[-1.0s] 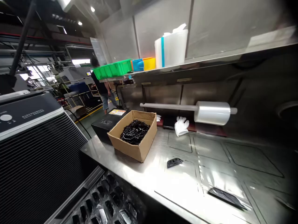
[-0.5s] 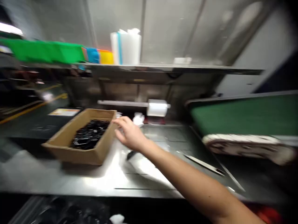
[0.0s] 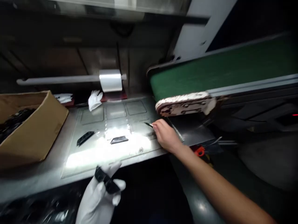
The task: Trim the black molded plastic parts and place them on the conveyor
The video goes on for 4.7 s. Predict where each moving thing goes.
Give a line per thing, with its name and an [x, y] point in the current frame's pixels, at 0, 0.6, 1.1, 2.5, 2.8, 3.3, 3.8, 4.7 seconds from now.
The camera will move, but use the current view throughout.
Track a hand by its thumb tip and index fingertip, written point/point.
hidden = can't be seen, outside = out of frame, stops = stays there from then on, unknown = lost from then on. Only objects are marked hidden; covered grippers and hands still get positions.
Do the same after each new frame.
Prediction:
black molded plastic part: [107, 180] [128, 193] [126, 197] [127, 198] [128, 198] [118, 190] [113, 190] [115, 181]
cream-handled trimming knife: [155, 128] [142, 180] [138, 185] [136, 177] [136, 179] [140, 184] [134, 189] [154, 130]
left hand: [106, 181]/[110, 167] [122, 191]/[134, 174] [122, 192]/[134, 179] [128, 195]/[136, 186] [136, 192]/[137, 188] [115, 188]/[119, 176] [111, 189]/[113, 177] [110, 183]/[113, 173]
right hand: [154, 129]/[150, 128] [139, 183]/[131, 183] [138, 190]/[131, 190] [138, 181]/[129, 174] [140, 177]/[130, 171] [142, 186]/[142, 188] [141, 191]/[137, 190] [150, 129]/[146, 126]

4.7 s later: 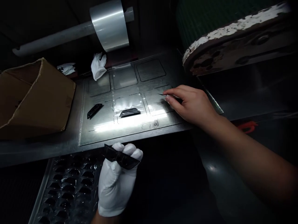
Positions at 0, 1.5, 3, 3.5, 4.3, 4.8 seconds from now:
black molded plastic part: [121, 157] [145, 155] [131, 149] [126, 102] stops
cream-handled trimming knife: [174, 97] [184, 95] [184, 95] [184, 95] [147, 98] [168, 98]
red air blow gun: [247, 127] [211, 193] [251, 126] stops
left hand: [115, 160]/[119, 148] [143, 153]/[145, 151] [144, 149]/[138, 141] [99, 125]/[98, 117] [118, 109]/[118, 103] [119, 110]/[118, 106]
right hand: [168, 97]/[163, 93] [214, 189]/[214, 179] [145, 150]/[143, 152] [130, 99]/[135, 101] [152, 100]/[147, 96] [174, 99]/[168, 97]

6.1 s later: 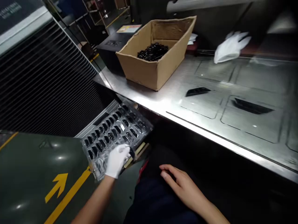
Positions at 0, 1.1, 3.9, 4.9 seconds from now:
small black plastic sprue: hidden hidden outside [255, 176]
left hand: [130, 147]/[129, 147] [234, 128]/[242, 120] unknown
right hand: [163, 172]/[159, 168] [217, 183]/[207, 179] unknown

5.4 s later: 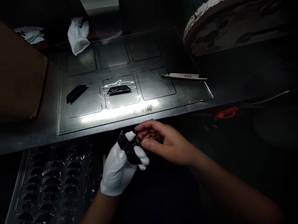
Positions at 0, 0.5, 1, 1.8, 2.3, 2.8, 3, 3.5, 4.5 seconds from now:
black molded plastic part: [129, 149] [111, 158] [114, 153] [119, 145] [124, 159] [117, 152] [124, 155] [128, 156] [107, 146]
cream-handled trimming knife: [185, 76] [185, 76] [185, 76] [137, 136] [137, 147] [145, 132] [137, 133] [139, 132] hidden
left hand: [124, 151]/[132, 135] [111, 158]/[117, 141] unknown
right hand: [140, 144]/[135, 136] [111, 152]/[116, 151] outside [147, 142]/[131, 135] [144, 154]/[132, 148] [153, 145]/[134, 133] [146, 136]/[132, 129] [149, 131]/[142, 130] unknown

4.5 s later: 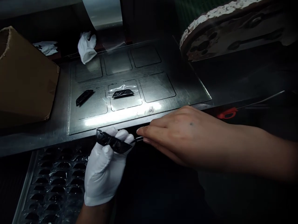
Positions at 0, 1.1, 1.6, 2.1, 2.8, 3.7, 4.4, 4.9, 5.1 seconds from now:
black molded plastic part: [114, 142] [113, 145] [124, 141] [159, 139] [141, 143] [120, 144] [116, 82] [121, 84] [121, 84]
cream-handled trimming knife: hidden [140, 144] [180, 86] [184, 84] [184, 84] [184, 84] [184, 84] [183, 82] [182, 81]
red air blow gun: [228, 113] [228, 113] [228, 113] [247, 115] [185, 153] [235, 113] stops
left hand: [110, 142]/[113, 132] [117, 146]/[114, 134] [130, 135]/[129, 129] [167, 139]/[161, 136] [142, 142]/[142, 141] [119, 147]/[114, 132] [96, 120]/[95, 107] unknown

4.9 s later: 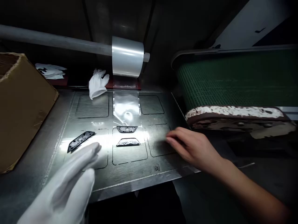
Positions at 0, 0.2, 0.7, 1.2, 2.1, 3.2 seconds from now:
black molded plastic part: [128, 142] [128, 142] [128, 142] [128, 142] outside hidden
cream-handled trimming knife: [184, 141] [184, 140] [127, 128] [186, 138] hidden [194, 150]
right hand: [166, 138]/[164, 136] [186, 143]/[183, 139] [134, 131]/[128, 128] [188, 142]/[181, 136] outside [131, 220]/[126, 216]

